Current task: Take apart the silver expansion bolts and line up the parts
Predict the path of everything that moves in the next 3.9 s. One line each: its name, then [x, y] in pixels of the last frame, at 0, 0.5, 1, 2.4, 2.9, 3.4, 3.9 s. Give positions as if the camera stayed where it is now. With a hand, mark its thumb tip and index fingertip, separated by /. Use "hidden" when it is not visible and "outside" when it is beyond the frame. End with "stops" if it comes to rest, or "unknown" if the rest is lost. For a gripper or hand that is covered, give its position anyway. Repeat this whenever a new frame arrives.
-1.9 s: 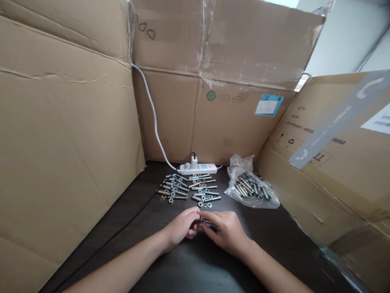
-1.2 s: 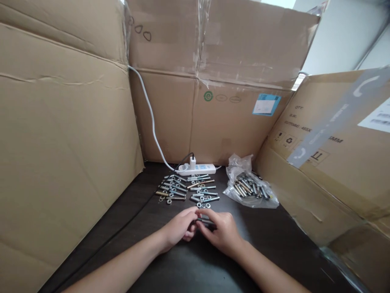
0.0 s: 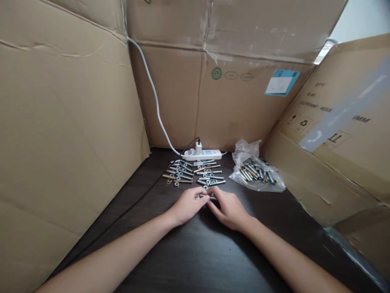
silver threaded bolt: [210, 197] [210, 195] [188, 195] [182, 185] [180, 186] [178, 186] [184, 185]
silver expansion sleeve: [203, 196] [198, 192] [168, 190] hidden [171, 185] [169, 184] [167, 183]
left hand: [210, 196]/[210, 201] [196, 193]/[195, 195] [161, 190]/[162, 191] [168, 194]/[171, 197] [168, 188]/[175, 187] [166, 198]/[167, 206] [182, 192]/[181, 199]
right hand: [209, 202]/[208, 198] [214, 198]/[213, 200] [191, 197]/[192, 198] [186, 186]/[187, 186] [188, 187]/[185, 186] [187, 190]/[183, 190] [259, 177]/[257, 175]

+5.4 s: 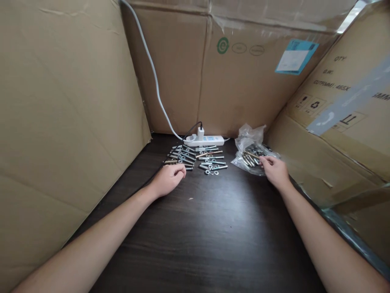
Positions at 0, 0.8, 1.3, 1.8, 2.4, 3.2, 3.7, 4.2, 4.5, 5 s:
gold-tinted threaded bolt: [255, 156] [210, 176] [215, 178] [218, 180] stops
gold-tinted expansion sleeve: [253, 155] [209, 176] [216, 178] [219, 180] [221, 181] stops
metal hex nut: [246, 153] [201, 177] [210, 178] [211, 179] [212, 179] [212, 176] [211, 178] stops
flat metal washer: hidden [203, 177] [209, 177] [214, 178] [215, 179] [216, 177] [215, 177] stops
left hand: [182, 173]/[183, 179] [202, 181]/[203, 177] [209, 184]/[212, 181] [209, 184]/[213, 179] [211, 182]/[211, 182] [209, 183]/[213, 179] [208, 184]/[213, 180] [210, 181]/[210, 182] stops
right hand: [259, 158]/[258, 161] [216, 170]/[216, 175] [218, 172]/[217, 181] [212, 182]/[210, 179] [214, 183]/[213, 181] [214, 182]/[213, 179] [213, 183]/[212, 180] stops

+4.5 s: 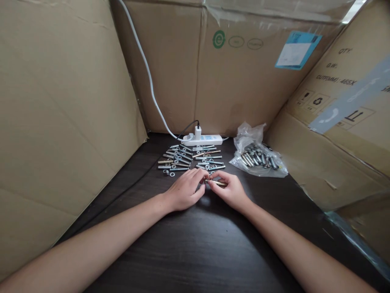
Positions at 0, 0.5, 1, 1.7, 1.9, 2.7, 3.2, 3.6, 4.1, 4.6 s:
gold-tinted expansion sleeve: [218, 183] [218, 184] [219, 183] [221, 182] [219, 186] [222, 181] [218, 181] [215, 180] [211, 185] [206, 178]
metal hex nut: [206, 181] [206, 181] [204, 180] hidden hidden [202, 189] stops
flat metal washer: [210, 180] [209, 181] [208, 181] [211, 180] [208, 186] [210, 191] stops
left hand: [205, 187]/[209, 182] [205, 185]/[207, 184] [203, 188]/[205, 186] [193, 184]/[201, 186] [189, 185]/[201, 184] [196, 191]/[205, 189] [208, 193]/[210, 191] [207, 191]/[209, 187] [209, 189]/[207, 188] [200, 180]/[198, 179]
right hand: [209, 183]/[209, 183] [209, 184]/[209, 184] [209, 181]/[209, 183] [210, 180]/[210, 182] [210, 187]/[207, 186] [217, 183]/[214, 185] [221, 177]/[224, 184] [223, 181]/[221, 185] [215, 189]/[211, 189] [224, 179]/[224, 180]

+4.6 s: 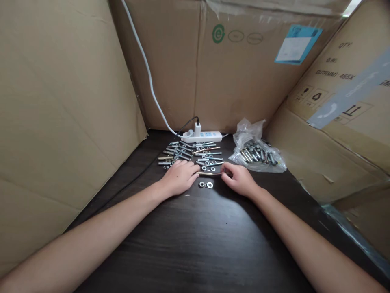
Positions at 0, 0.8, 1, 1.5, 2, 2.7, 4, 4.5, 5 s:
gold-tinted expansion sleeve: [205, 173] [204, 172] [205, 172] hidden hidden hidden [198, 169] stops
metal hex nut: [202, 184] [202, 184] [202, 184] [201, 184] [203, 181] [205, 176] stops
silver expansion bolt with nut: hidden hidden hidden hidden hidden hidden hidden [256, 152] [232, 157]
left hand: [199, 175]/[197, 174] [198, 171]/[199, 170] [202, 177]/[204, 176] [199, 179]/[204, 180] [199, 180]/[201, 185] [198, 181]/[200, 187] [199, 183]/[198, 189] [199, 184]/[199, 190] [203, 180]/[206, 177]
right hand: [223, 174]/[223, 175] [222, 171]/[220, 170] [223, 170]/[220, 168] [218, 180]/[213, 182] [213, 186]/[202, 186] [226, 169]/[220, 168] [248, 156]/[248, 149] [257, 149]/[256, 148] [236, 152]/[243, 156]

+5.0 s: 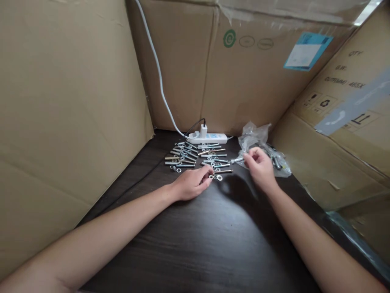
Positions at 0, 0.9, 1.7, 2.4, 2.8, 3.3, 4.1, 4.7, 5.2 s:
silver expansion bolt with nut: [239, 160] [212, 185] [218, 184] [219, 181] stops
left hand: [210, 181]/[213, 178] [209, 188]/[207, 188] [214, 182]/[210, 187] [210, 183]/[215, 181] [212, 184]/[217, 180] [213, 182]/[216, 182] [212, 182]/[216, 179] [212, 182]/[214, 183] [211, 180]/[216, 179]
right hand: [243, 155]/[250, 159] [214, 187]/[214, 192] [215, 187]/[218, 192] [217, 183]/[217, 187] [217, 183]/[219, 188] [217, 184]/[219, 189] [217, 183]/[221, 189] [216, 185]/[221, 190] [216, 185]/[218, 188]

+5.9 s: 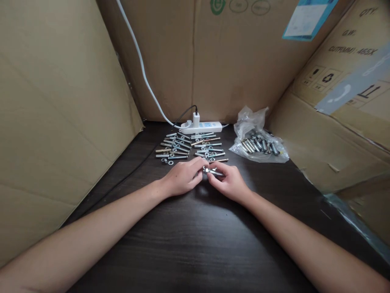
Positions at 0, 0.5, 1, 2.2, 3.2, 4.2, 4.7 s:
left hand: [202, 174]/[208, 171] [202, 175]/[207, 174] [205, 176]/[203, 179] [206, 173]/[207, 175] stops

